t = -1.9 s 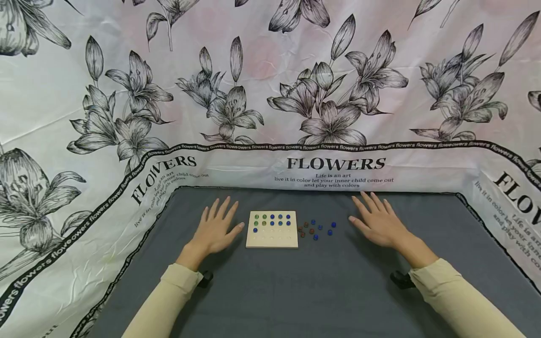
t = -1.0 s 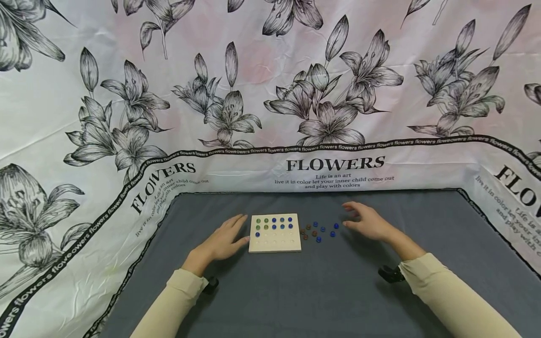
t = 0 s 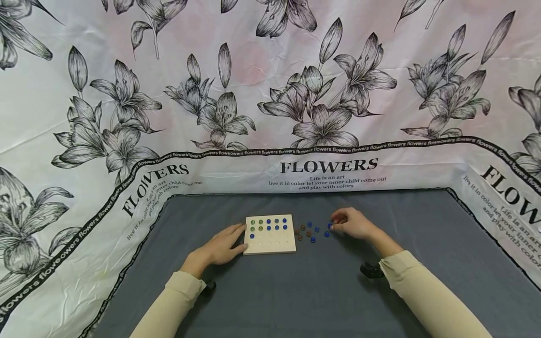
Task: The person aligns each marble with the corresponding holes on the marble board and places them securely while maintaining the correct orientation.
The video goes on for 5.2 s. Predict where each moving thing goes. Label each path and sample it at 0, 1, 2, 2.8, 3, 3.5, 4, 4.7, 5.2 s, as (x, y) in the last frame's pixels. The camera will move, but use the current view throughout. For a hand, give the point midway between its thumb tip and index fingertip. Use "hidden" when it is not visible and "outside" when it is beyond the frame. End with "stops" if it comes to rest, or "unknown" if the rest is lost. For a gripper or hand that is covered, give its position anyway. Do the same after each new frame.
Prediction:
dark blue glass marble: (330, 226) (329, 228) (326, 226) (310, 229) (305, 230) (296, 233) (285, 235) (267, 239) (258, 241)
right hand: (334, 223) (332, 225) (328, 223) (312, 227) (308, 229) (298, 232) (287, 234) (270, 238) (260, 240)

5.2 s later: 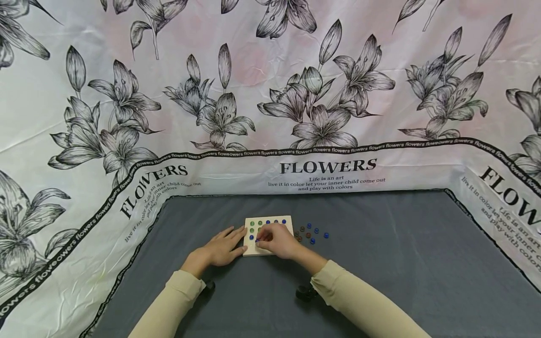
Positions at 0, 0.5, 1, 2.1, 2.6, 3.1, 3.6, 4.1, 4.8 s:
right hand: (261, 241) (257, 242) (256, 243) (281, 240) (299, 240) (317, 238) (327, 235) stops

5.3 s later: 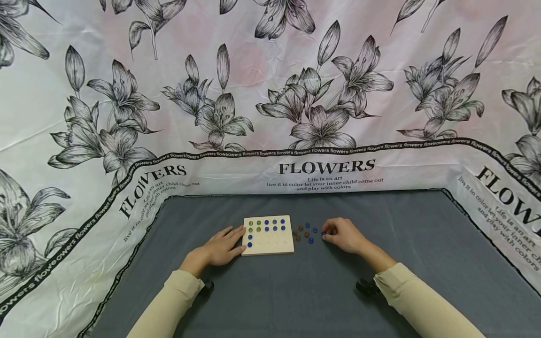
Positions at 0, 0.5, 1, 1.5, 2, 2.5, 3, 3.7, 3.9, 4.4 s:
blue glass marble: (324, 235) (322, 235) (316, 234) (306, 233) (297, 233) (287, 232) (278, 231) (267, 234) (265, 235) (261, 236)
right hand: (326, 234) (324, 233) (318, 233) (308, 233) (298, 232) (289, 232) (280, 231) (270, 232) (267, 234) (264, 236)

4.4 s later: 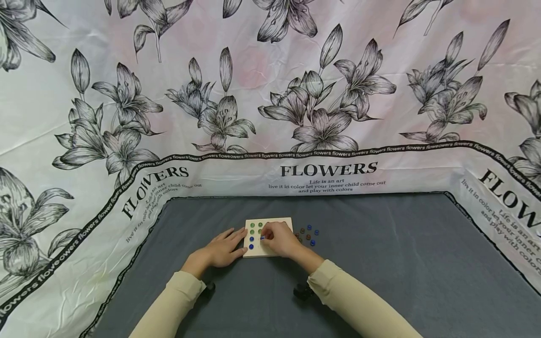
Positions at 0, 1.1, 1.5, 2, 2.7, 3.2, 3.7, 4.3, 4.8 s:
right hand: (266, 238) (265, 237) (272, 240) (281, 240) (301, 240) (312, 235) (320, 231) stops

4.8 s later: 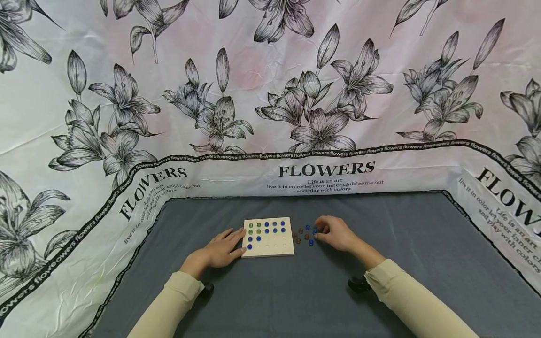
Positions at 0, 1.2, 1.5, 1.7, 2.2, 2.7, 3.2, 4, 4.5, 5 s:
light blue glass marble: (315, 232) (315, 233) (316, 233) (316, 234) (318, 233) (310, 234) (301, 235) (285, 235) (274, 237) (264, 242)
right hand: (318, 229) (317, 232) (318, 233) (319, 232) (320, 232) (313, 234) (304, 235) (287, 235) (276, 237) (267, 242)

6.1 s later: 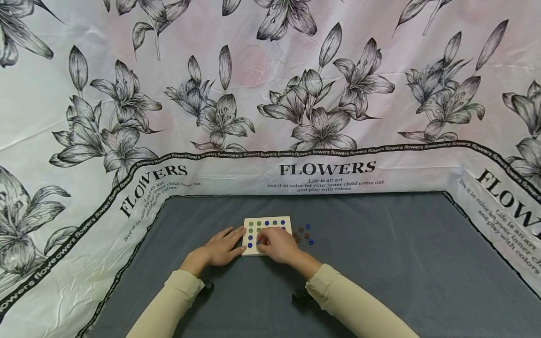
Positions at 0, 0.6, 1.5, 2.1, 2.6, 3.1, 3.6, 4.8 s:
right hand: (262, 243) (262, 244) (287, 242) (305, 236) (316, 230) (317, 227) (311, 225) (311, 228)

